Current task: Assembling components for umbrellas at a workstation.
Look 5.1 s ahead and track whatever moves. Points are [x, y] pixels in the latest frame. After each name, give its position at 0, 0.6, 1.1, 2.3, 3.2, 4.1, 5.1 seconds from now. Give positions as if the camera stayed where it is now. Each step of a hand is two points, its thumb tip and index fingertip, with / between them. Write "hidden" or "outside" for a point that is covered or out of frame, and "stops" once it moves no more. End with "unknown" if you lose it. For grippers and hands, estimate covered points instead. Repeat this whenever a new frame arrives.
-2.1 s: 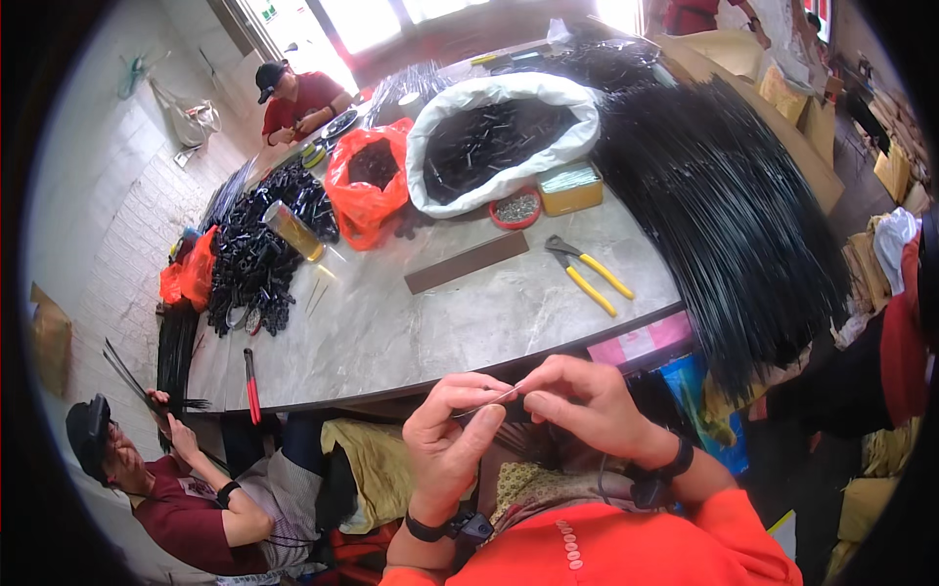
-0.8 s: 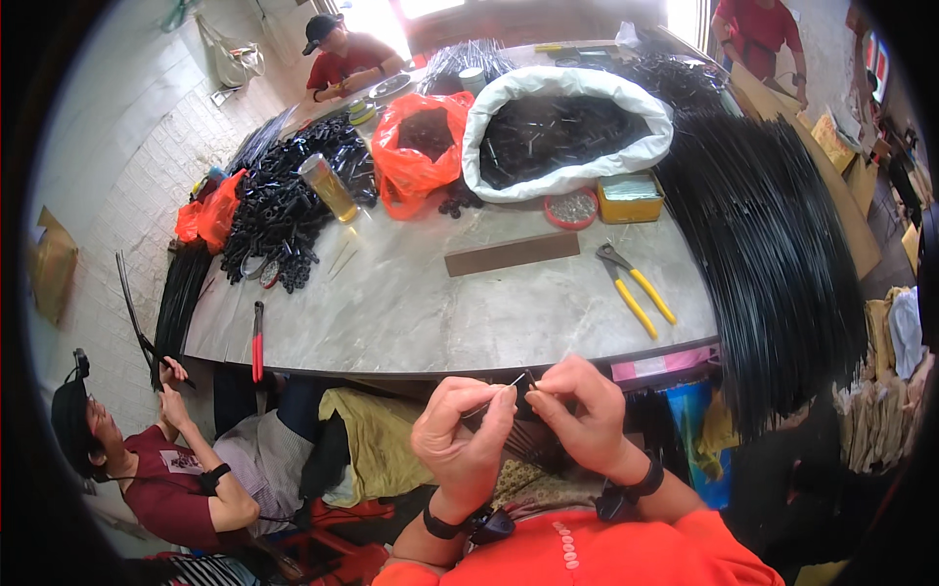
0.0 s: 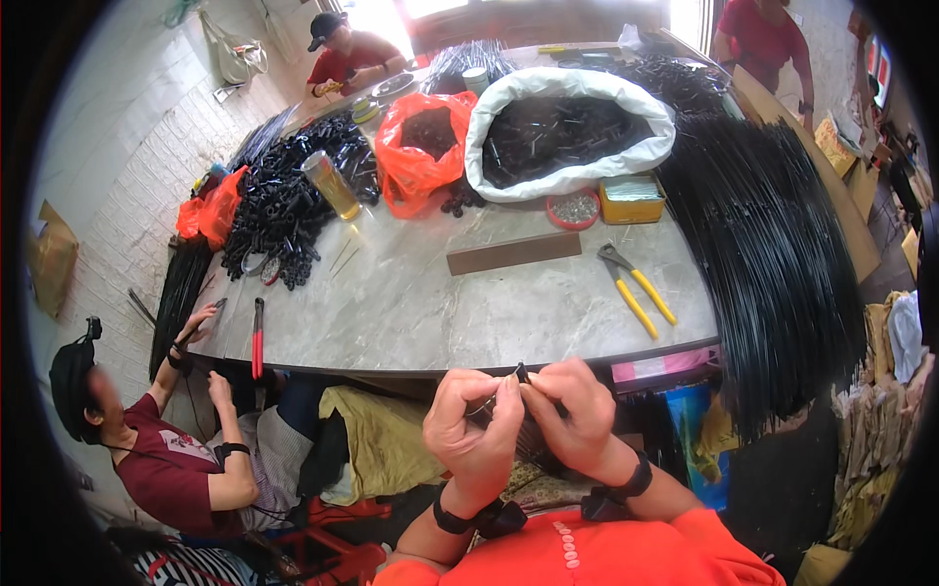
bundle of black umbrella ribs: [528, 434] [509, 438] [504, 419] [543, 438] [552, 434] stops
thin metal wire: [511, 378] [495, 378] [506, 405] [564, 412] [573, 420] [571, 406] [543, 408]
left hand: [510, 383]/[498, 388] [488, 387]/[483, 397] [534, 407]/[495, 355] [545, 383]/[540, 390] [559, 398]/[566, 395] [558, 376]/[561, 381] [549, 417]/[537, 398]
right hand: [526, 387]/[536, 378] [508, 394]/[514, 385] [515, 426]/[531, 387] [563, 428]/[578, 390] [575, 437]/[589, 403] [567, 424]/[586, 384] [561, 414]/[556, 372]

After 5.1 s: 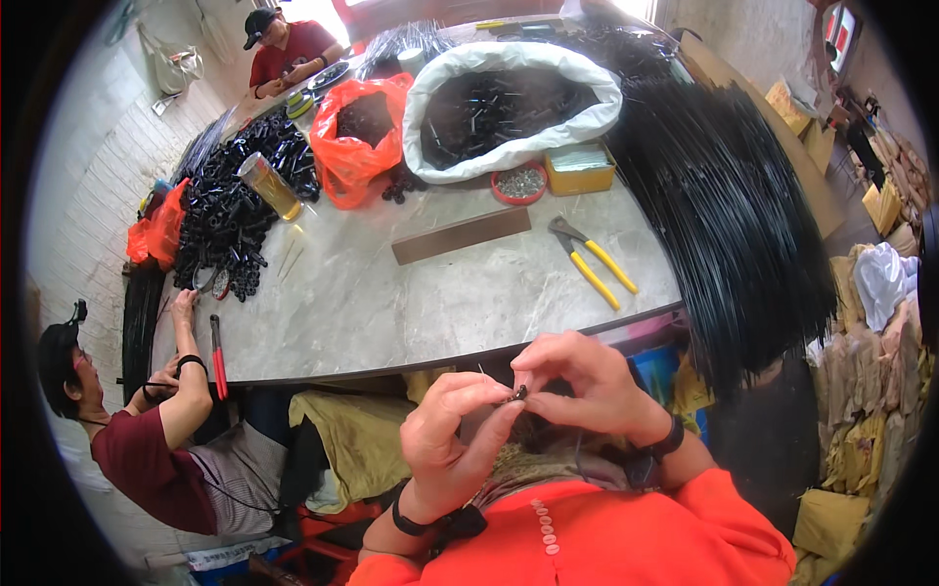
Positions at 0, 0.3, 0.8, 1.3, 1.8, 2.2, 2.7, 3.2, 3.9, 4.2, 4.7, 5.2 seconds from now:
bundle of black umbrella ribs: [522, 419] [527, 426] [532, 428] [531, 425] [536, 418] [503, 402] [475, 382] [470, 382] [471, 382] [474, 379] [474, 385] [470, 377]
thin metal wire: [508, 398] [515, 407] [518, 413] [517, 406] [527, 398] [494, 371] [480, 352] [484, 360] [482, 364] [483, 363] [482, 368] [475, 363]
left hand: [516, 407]/[500, 389] [515, 412]/[506, 398] [518, 419]/[508, 410] [512, 405]/[507, 398] [520, 403]/[512, 392] [487, 375]/[485, 364] [468, 359]/[466, 345] [471, 367]/[472, 352] [469, 374]/[474, 356] [467, 374]/[472, 355] [469, 377]/[474, 359] [463, 374]/[462, 358]
right hand: [529, 402]/[516, 360] [523, 416]/[512, 391] [526, 424]/[521, 407] [546, 391]/[541, 385] [547, 386]/[541, 384] [513, 351]/[510, 348] [531, 160]/[535, 163] [479, 158]/[483, 157] [461, 163]/[468, 158] [447, 163]/[452, 156] [434, 198]/[432, 198] [433, 195]/[430, 194]

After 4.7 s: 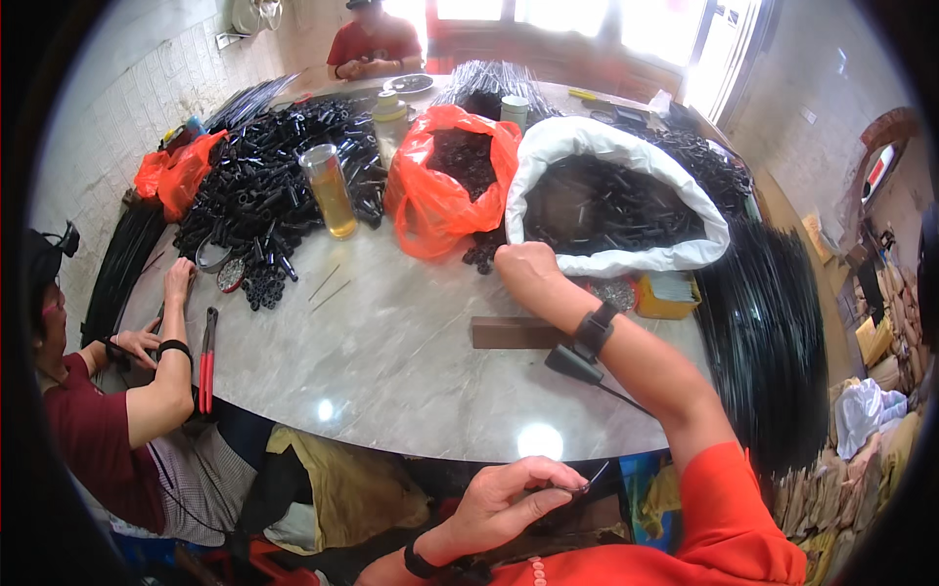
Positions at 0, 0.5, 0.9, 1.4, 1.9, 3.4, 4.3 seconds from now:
bundle of black umbrella ribs: [566, 504] [570, 499] [571, 503] [600, 516] [598, 522] stops
thin metal wire: [578, 489] [577, 486] [574, 493] [604, 507] [604, 503] [609, 498] [599, 499]
black plastic umbrella hub: hidden hidden [506, 287] [611, 473] [613, 479] [620, 467] [615, 496]
left hand: [560, 495]/[572, 480] [558, 493]/[568, 481] [563, 496]/[559, 456] [589, 514]/[589, 471] [598, 509]/[586, 461] [597, 506]/[581, 459] [599, 510]/[592, 472]
right hand: [513, 273]/[510, 271] [513, 269]/[508, 266] [517, 292]/[507, 283] [626, 473]/[601, 457] [632, 468]/[602, 462] [636, 461]/[608, 449] [627, 492]/[606, 484]

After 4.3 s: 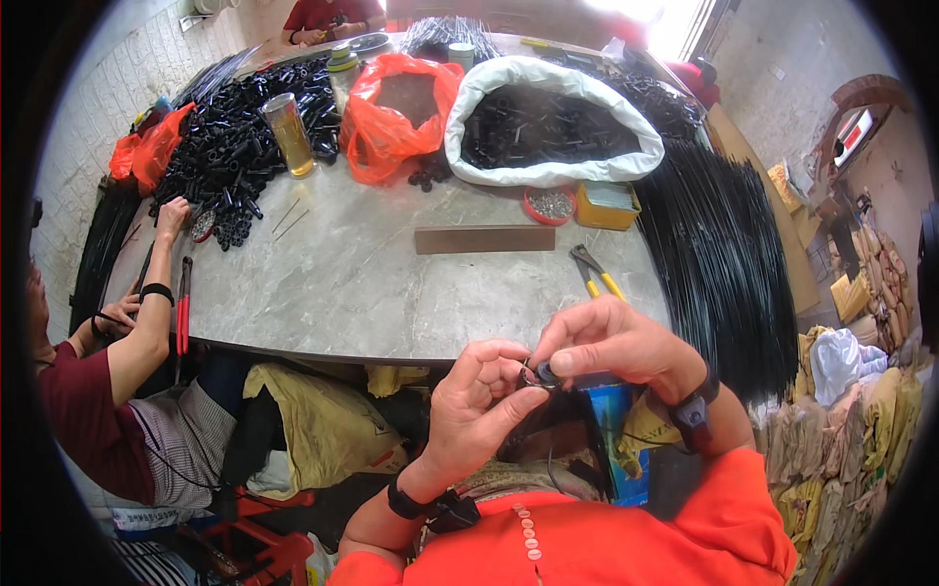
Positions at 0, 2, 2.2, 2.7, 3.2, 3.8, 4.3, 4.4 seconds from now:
bundle of black umbrella ribs: [537, 410] [503, 430] [501, 433] [505, 437] [513, 424] [539, 412] stops
thin metal wire: [534, 381] [485, 384] [478, 395] [476, 409] [487, 376] [534, 375] hidden hidden
black plastic umbrella hub: [547, 374] [466, 395] [456, 402] [454, 415] [468, 390] [552, 371] [537, 372] [547, 372]
left hand: [536, 394]/[522, 350] [468, 406]/[465, 376] [461, 414]/[464, 388] [465, 427]/[458, 399] [469, 408]/[472, 373] [523, 395]/[511, 321] [535, 393]/[509, 333] [538, 388]/[516, 334]
right hand: [557, 367]/[537, 362] [491, 407]/[492, 398] [488, 409]/[486, 396] [486, 412]/[476, 406] [506, 389]/[499, 369] [555, 394]/[558, 357] [555, 385]/[552, 358] [559, 384]/[557, 360]

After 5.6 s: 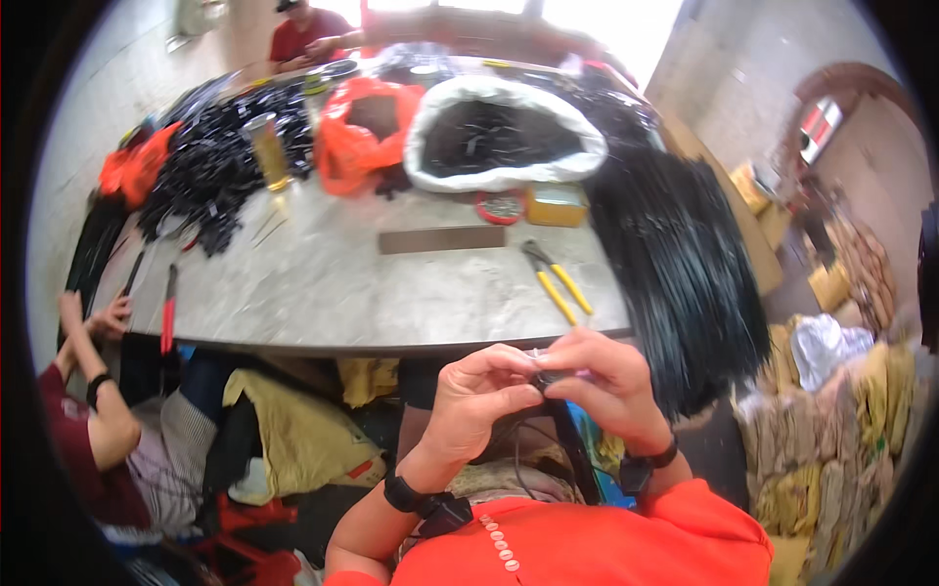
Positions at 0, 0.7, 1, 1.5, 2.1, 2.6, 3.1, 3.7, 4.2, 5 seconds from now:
bundle of black umbrella ribs: [537, 404] [582, 409] [575, 412] [576, 421] [571, 419] [496, 394] [479, 376] [454, 403] [469, 402] [481, 403]
thin metal wire: hidden [577, 356] [564, 359] [542, 361] [515, 356] hidden hidden [454, 356] [462, 372] [477, 376]
black plastic umbrella hub: [544, 379] [591, 361] [582, 365] [563, 360] [536, 356] [479, 339] [447, 345] [435, 357] [441, 375] [459, 375]
left hand: [533, 392]/[530, 369] [571, 373]/[568, 353] [565, 375]/[557, 357] [548, 374]/[545, 356] [524, 364]/[526, 346] [468, 352]/[459, 336] [462, 359]/[435, 331] [442, 374]/[429, 345] [456, 391]/[435, 360] [472, 387]/[456, 362]
right hand: [554, 384]/[545, 356] [583, 382]/[592, 347] [575, 382]/[581, 348] [558, 378]/[562, 342] [532, 373]/[532, 341] [480, 368]/[485, 345] [454, 373]/[468, 355] [428, 428]/[425, 443] [470, 403]/[463, 374] [488, 375]/[486, 374]

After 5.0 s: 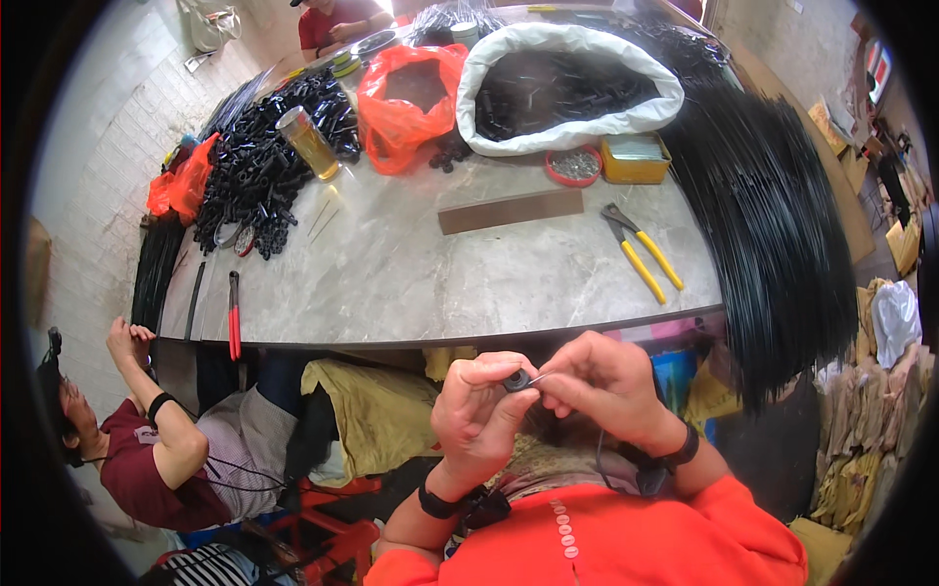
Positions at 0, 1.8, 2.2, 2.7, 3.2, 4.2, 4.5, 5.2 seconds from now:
bundle of black umbrella ribs: [540, 413] [543, 413] [539, 410] [527, 409] [525, 407] [503, 410] [527, 430] [538, 425]
thin metal wire: [537, 381] [535, 380] [533, 378] [525, 377] [532, 372] [532, 403] [532, 414] [545, 407]
black plastic umbrella hub: [516, 381] [509, 380] [505, 376] [498, 374] [503, 372] [490, 375] [510, 402] [526, 396]
yellow-handled pliers: [640, 251] [688, 275] [617, 379] [597, 381] [594, 379] [579, 361] [596, 414] [609, 414]
left hand: [531, 393]/[511, 369] [523, 391]/[507, 361] [518, 389]/[501, 359] [512, 385]/[496, 355] [518, 385]/[502, 356] [510, 395]/[488, 356] [519, 417]/[498, 374] [534, 411]/[519, 381]
right hand: [550, 379]/[549, 376] [696, 256]/[652, 272] [611, 401]/[604, 371] [595, 404]/[584, 362] [595, 397]/[581, 351] [595, 383]/[577, 338] [587, 469]/[602, 431] [600, 468]/[616, 439]

